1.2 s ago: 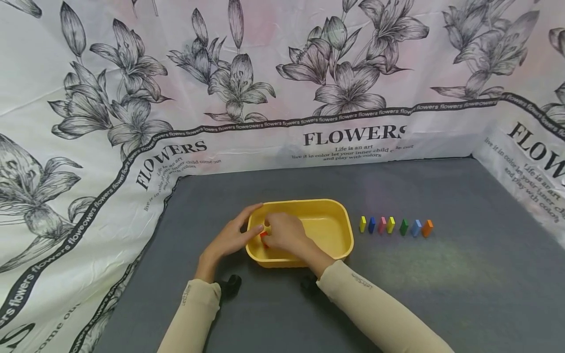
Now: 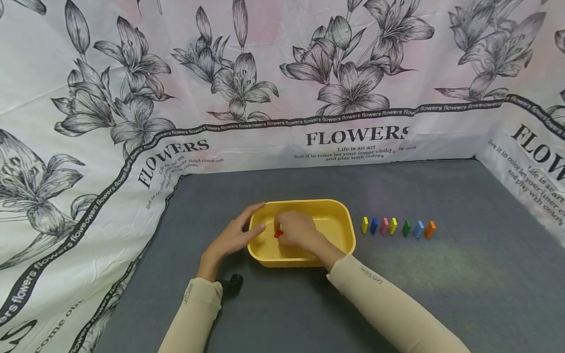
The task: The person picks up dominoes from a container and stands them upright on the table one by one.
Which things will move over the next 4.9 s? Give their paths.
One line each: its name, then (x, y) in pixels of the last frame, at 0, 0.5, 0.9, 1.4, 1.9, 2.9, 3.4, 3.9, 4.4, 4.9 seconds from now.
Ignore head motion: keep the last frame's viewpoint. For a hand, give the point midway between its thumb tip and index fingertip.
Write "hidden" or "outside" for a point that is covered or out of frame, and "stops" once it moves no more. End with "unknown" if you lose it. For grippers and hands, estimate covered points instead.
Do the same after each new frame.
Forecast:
red domino: (278, 233) (280, 234) (280, 233) (290, 224) (323, 213) (436, 205) (443, 224) (442, 229) stops
right hand: (283, 235) (284, 233) (285, 235) (292, 225) (326, 216) (438, 204) (444, 221) (442, 227) (446, 225) (453, 202)

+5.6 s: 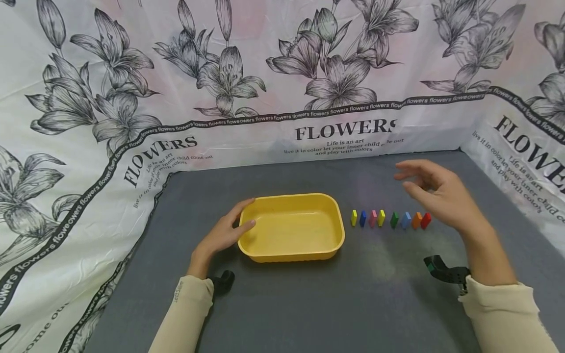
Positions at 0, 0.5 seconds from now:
right hand: (402, 177) (380, 178)

